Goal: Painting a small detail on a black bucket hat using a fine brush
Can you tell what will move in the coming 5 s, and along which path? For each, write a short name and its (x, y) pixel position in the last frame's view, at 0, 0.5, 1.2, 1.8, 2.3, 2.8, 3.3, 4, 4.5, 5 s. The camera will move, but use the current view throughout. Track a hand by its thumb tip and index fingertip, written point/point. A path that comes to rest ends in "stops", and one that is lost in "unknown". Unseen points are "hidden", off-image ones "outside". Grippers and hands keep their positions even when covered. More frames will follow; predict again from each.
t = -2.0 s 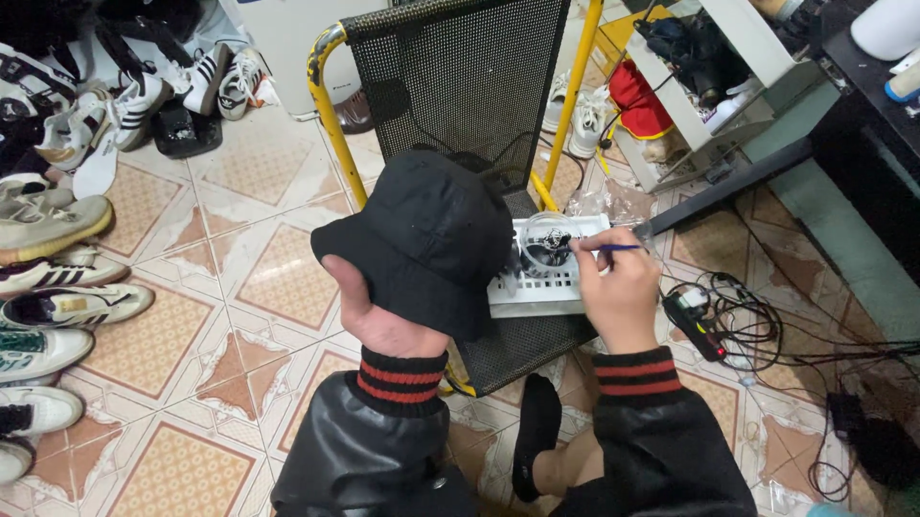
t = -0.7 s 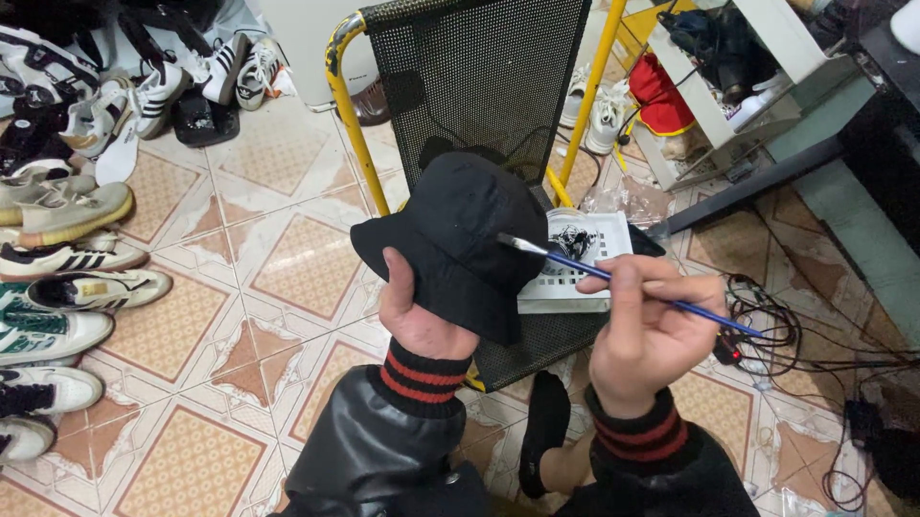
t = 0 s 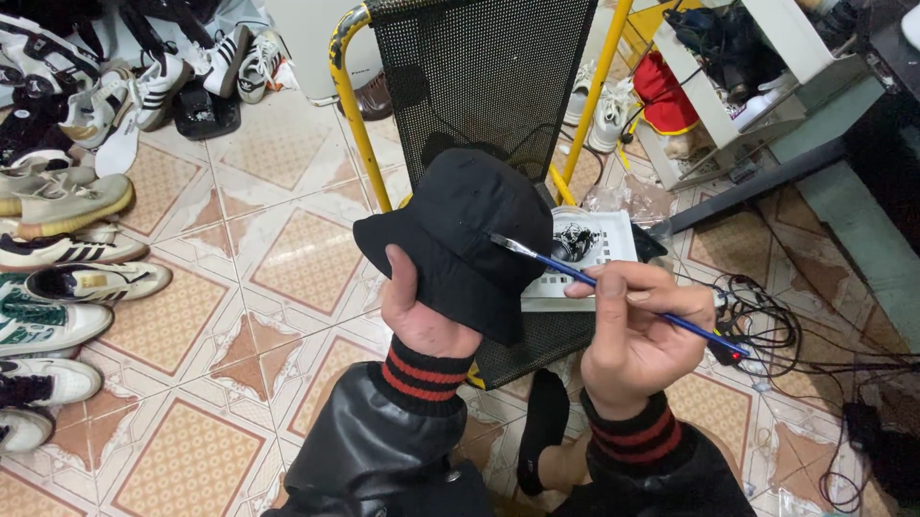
blue fine paintbrush: (618, 294) (619, 298) (628, 308) (628, 311) (628, 312) (640, 315) (652, 312) (660, 310) (671, 313) (674, 316)
right hand: (608, 272)/(636, 303) (607, 272)/(634, 310) (603, 272)/(605, 300) (599, 273)/(619, 311) (597, 277)/(615, 315) (623, 285)/(661, 328) (636, 283)/(670, 324) (646, 277)/(682, 324) (658, 283)/(688, 325) (658, 286)/(690, 328)

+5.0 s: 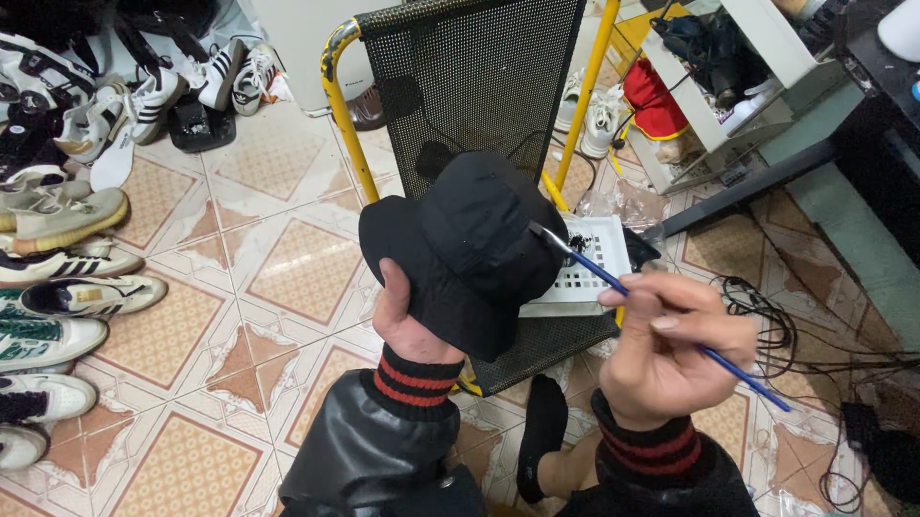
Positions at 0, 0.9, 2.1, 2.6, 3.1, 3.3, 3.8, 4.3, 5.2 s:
black bucket hat: (464, 251) (465, 253) (445, 245) (443, 246) (448, 243) (461, 249) stops
blue fine paintbrush: (660, 316) (655, 329) (594, 245) (597, 243) (695, 254) (693, 267) (676, 291) (675, 298) (663, 316)
left hand: (385, 264)/(434, 218) (388, 266)/(428, 219) (326, 249)/(393, 205) (329, 249)/(395, 195) (352, 257)/(410, 198) (365, 260)/(423, 199) (373, 260)/(443, 199) (371, 260)/(429, 208) (379, 264)/(425, 209)
right hand: (644, 287)/(675, 327) (638, 294)/(669, 333) (573, 242)/(585, 249) (576, 240)/(590, 245) (694, 233)/(721, 250) (698, 250)/(736, 274) (665, 265)/(704, 298) (662, 269)/(701, 306) (642, 279)/(684, 324)

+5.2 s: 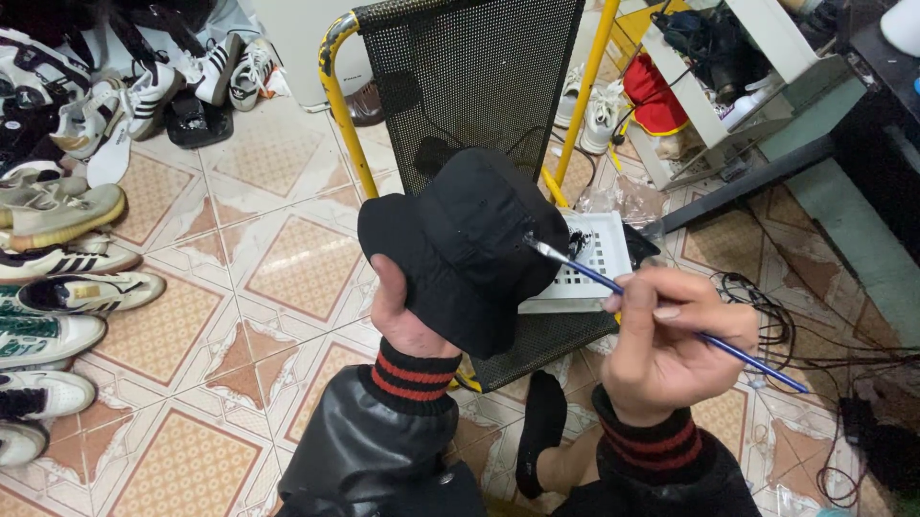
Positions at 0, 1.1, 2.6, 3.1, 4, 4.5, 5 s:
black bucket hat: (466, 248) (466, 248) (467, 250) (462, 246) (444, 244) (448, 244) (458, 245)
blue fine paintbrush: (664, 314) (651, 316) (629, 320) (684, 305) (602, 242) (650, 245) (630, 299)
left hand: (378, 262)/(424, 206) (378, 261)/(431, 206) (374, 258)/(440, 203) (365, 253)/(429, 194) (360, 243)/(403, 193) (362, 249)/(409, 194) (368, 251)/(424, 199)
right hand: (643, 277)/(685, 322) (627, 286)/(668, 325) (598, 295)/(638, 326) (667, 271)/(701, 306) (579, 240)/(591, 244) (639, 227)/(654, 239) (621, 273)/(655, 308)

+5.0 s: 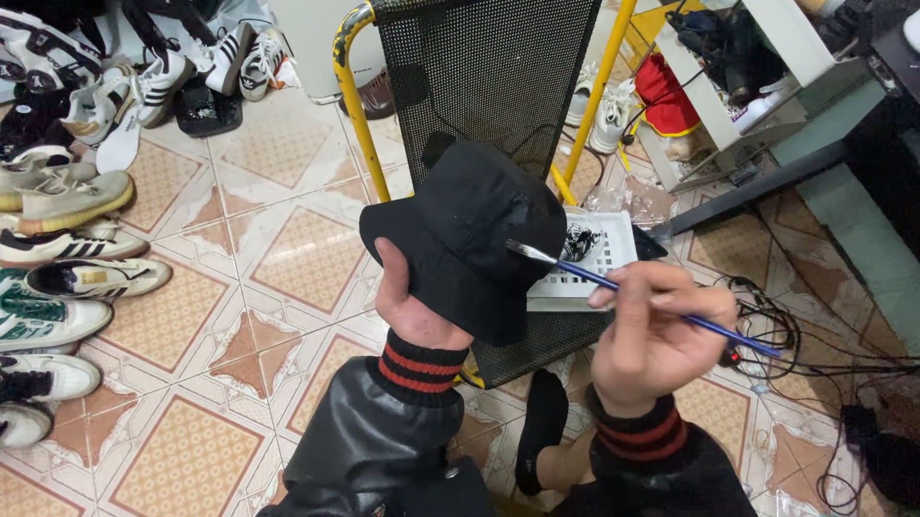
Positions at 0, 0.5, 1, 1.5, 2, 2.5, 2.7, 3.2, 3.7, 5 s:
blue fine paintbrush: (643, 299) (628, 299) (642, 312) (631, 313) (641, 326) (641, 331) (629, 325) (621, 317) (625, 328) (633, 317)
right hand: (634, 272)/(668, 308) (608, 270)/(640, 309) (615, 275)/(643, 320) (600, 281)/(630, 326) (601, 286)/(630, 332) (598, 285)/(625, 335) (591, 286)/(618, 333) (586, 282)/(610, 328) stops

